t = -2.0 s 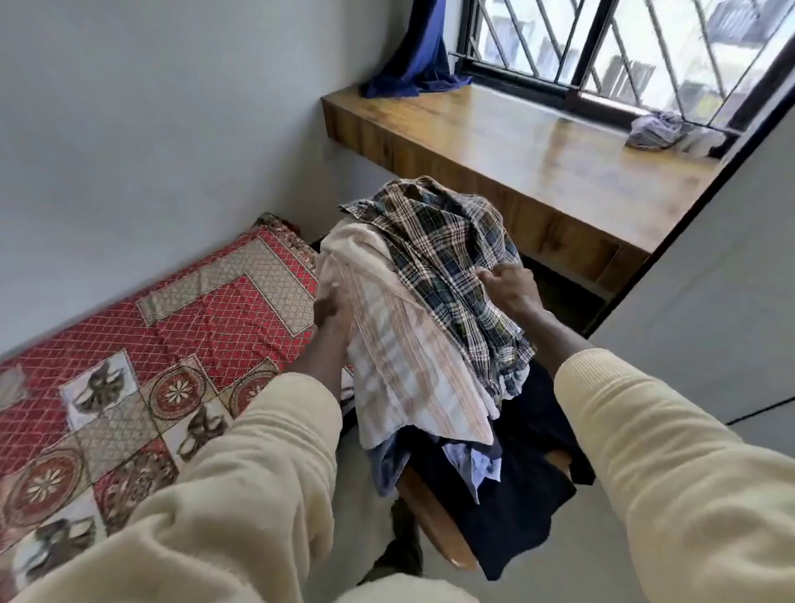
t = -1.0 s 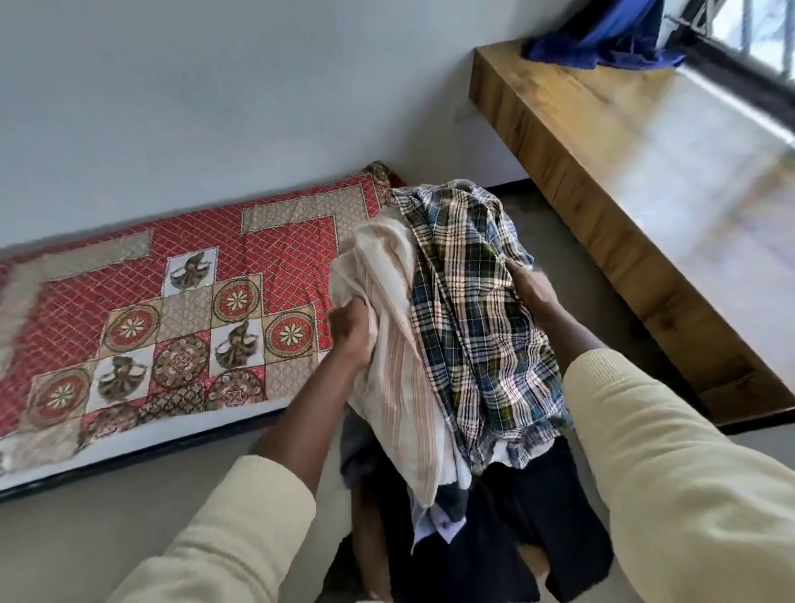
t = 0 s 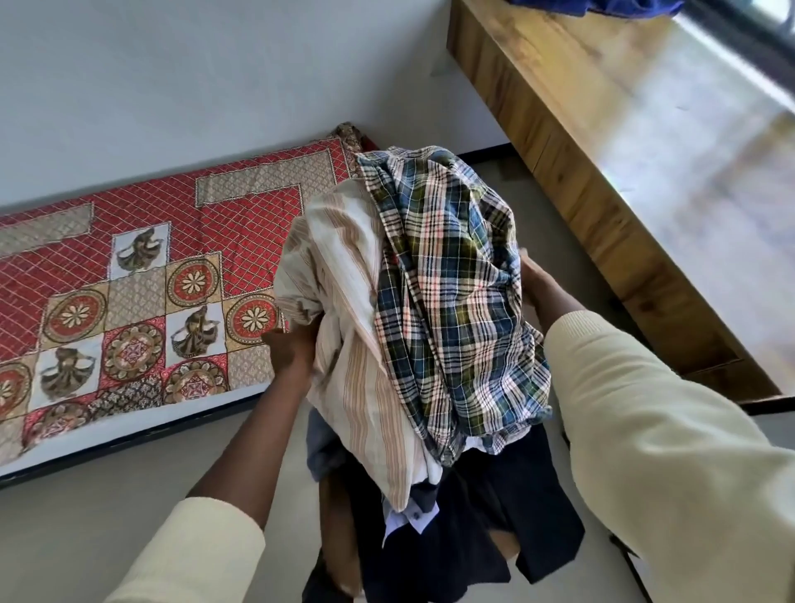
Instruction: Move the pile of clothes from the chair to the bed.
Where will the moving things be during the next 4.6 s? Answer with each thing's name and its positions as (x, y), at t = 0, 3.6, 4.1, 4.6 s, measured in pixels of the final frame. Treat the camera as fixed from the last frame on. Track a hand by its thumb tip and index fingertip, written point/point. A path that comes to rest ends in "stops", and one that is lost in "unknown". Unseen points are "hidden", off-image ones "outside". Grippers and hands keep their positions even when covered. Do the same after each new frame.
pile of clothes: (410, 323) hidden outside outside
plaid shirt: (453, 298) hidden outside outside

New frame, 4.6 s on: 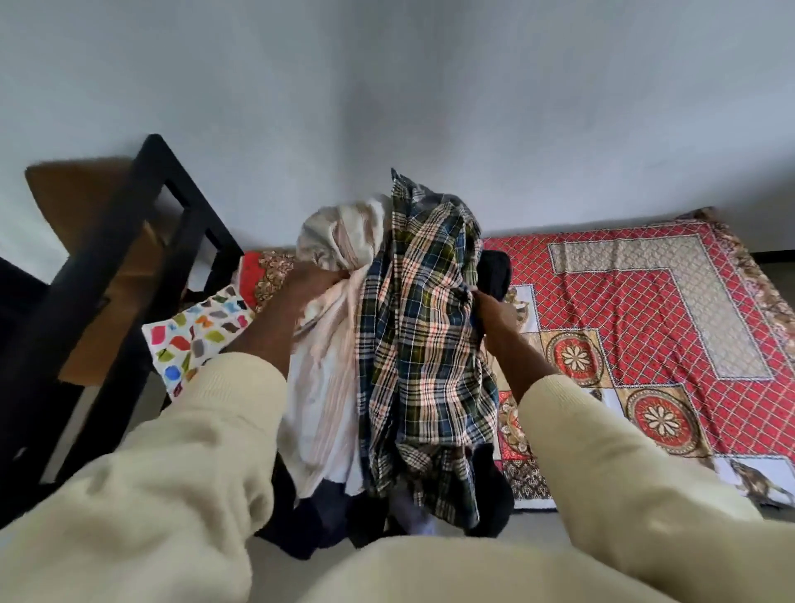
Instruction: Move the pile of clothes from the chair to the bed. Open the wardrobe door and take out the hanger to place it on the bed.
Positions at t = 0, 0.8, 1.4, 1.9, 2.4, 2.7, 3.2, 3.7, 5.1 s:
left hand: (348, 275)/(335, 276) (389, 359)/(389, 355) outside outside outside unknown
right hand: (461, 295)/(468, 310) (441, 382)/(439, 371) outside outside unknown

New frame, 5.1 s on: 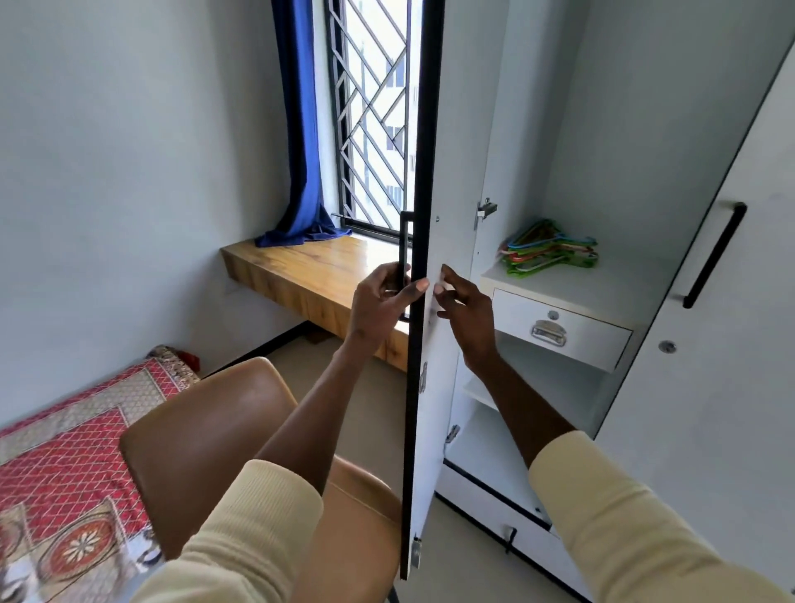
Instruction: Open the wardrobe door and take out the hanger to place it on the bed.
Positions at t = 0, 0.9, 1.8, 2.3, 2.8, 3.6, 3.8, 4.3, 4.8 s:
white wardrobe door with paper notice: (450, 267) (369, 251) stops
bunch of colorful plastic hangers: (544, 249) (544, 249) (534, 256) (544, 248) (543, 246) (576, 250) (578, 264) (563, 374) (560, 429)
left hand: (425, 281)/(411, 275) (491, 322)/(494, 303) (507, 244)/(514, 258) (514, 244)/(510, 252) (507, 241)/(519, 255) (519, 272)/(518, 281) (522, 300)/(524, 307) (491, 360)/(487, 359) (456, 386)/(454, 394)
right hand: (437, 286)/(445, 267) (579, 320)/(569, 315) (532, 220)/(534, 231) (525, 230)/(531, 235) (519, 241)/(518, 240) (538, 260)/(546, 266) (541, 268)/(555, 276) (541, 363)/(548, 367) (530, 414)/(541, 427)

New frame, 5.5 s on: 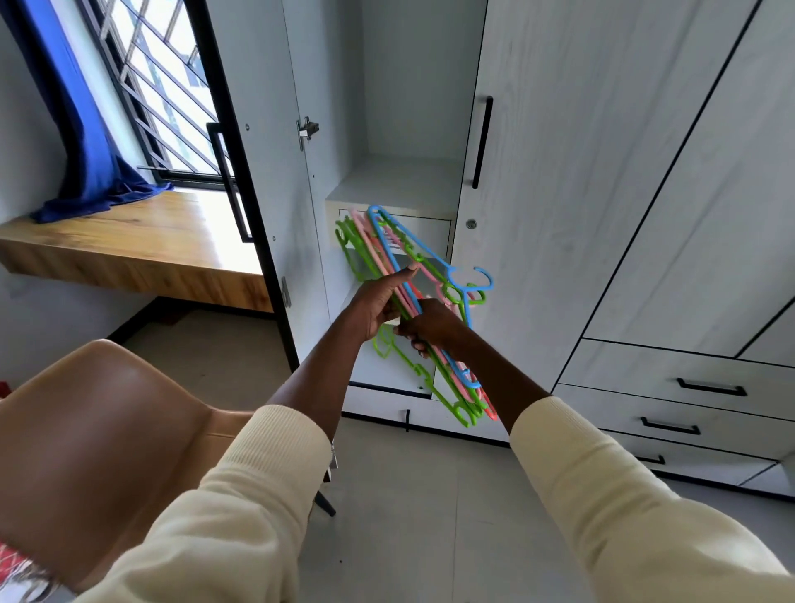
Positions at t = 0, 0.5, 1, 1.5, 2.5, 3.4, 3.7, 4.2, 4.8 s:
white wardrobe door with paper notice: (267, 199) (278, 211) (307, 211) (369, 174) (296, 410) (296, 410) (296, 410) hidden hidden
bunch of colorful plastic hangers: (416, 311) (429, 296) (455, 275) (559, 212) (472, 268) outside outside outside outside
left hand: (418, 266)/(411, 285) (283, 254)/(270, 271) (312, 208)/(311, 216) (442, 185)/(431, 186) (398, 315)/(398, 317) outside outside outside outside
right hand: (398, 332)/(403, 325) (403, 300)/(411, 302) (426, 281)/(435, 287) (513, 214)/(515, 227) (445, 288)/(450, 291) outside outside outside outside

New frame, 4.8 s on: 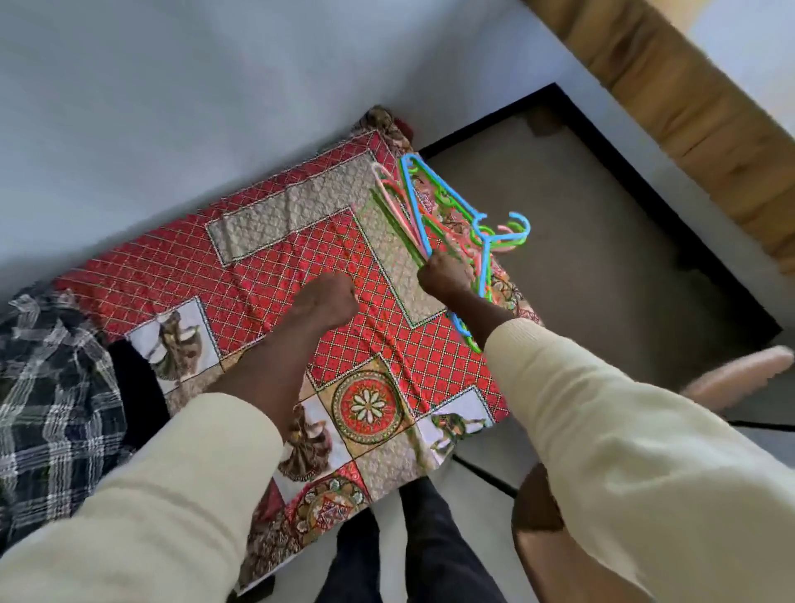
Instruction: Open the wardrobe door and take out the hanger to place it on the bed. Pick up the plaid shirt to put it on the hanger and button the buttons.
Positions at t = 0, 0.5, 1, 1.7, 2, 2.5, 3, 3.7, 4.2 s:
plaid shirt: (52, 410) (52, 410) (52, 410) (52, 410) (52, 410) (52, 410) (52, 410) (88, 471) (54, 480)
bunch of colorful plastic hangers: (447, 236) (432, 222) (415, 232) (435, 234) stops
left hand: (350, 298)/(348, 306) (376, 259)/(373, 265) (367, 268)/(363, 271) (291, 442)/(292, 428) (206, 576)/(204, 563) outside outside outside outside
right hand: (434, 266)/(432, 266) (423, 245)/(427, 240) (418, 248)/(422, 240) (371, 417)/(361, 388) (308, 522)/(295, 493) (149, 600)/(141, 576) (4, 483)/outside outside outside

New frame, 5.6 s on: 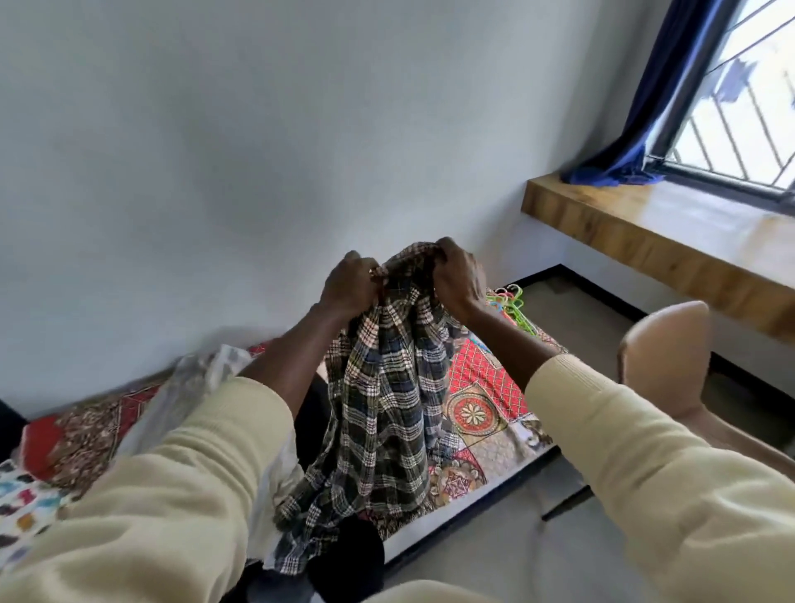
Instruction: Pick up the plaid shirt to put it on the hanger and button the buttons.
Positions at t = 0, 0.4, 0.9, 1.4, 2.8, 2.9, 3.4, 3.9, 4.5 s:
plaid shirt: (385, 398) (393, 389) (410, 370) (438, 392) (494, 407) (508, 390) (542, 382) (529, 367) (450, 344)
left hand: (385, 283)/(377, 279) (354, 276)/(343, 265) (383, 259)/(377, 249) (395, 254)/(382, 256) (476, 348)/(473, 310) (490, 327)/(487, 305) (527, 215)/(527, 227) (497, 247)/(491, 250) (459, 168)/(449, 175)
right hand: (439, 258)/(434, 256) (444, 262)/(448, 260) (513, 244)/(508, 242) (504, 275)/(511, 263) (498, 277)/(492, 279) (514, 230)/(504, 237) (537, 172)/(534, 180) (567, 190)/(586, 175) (529, 230)/(520, 223)

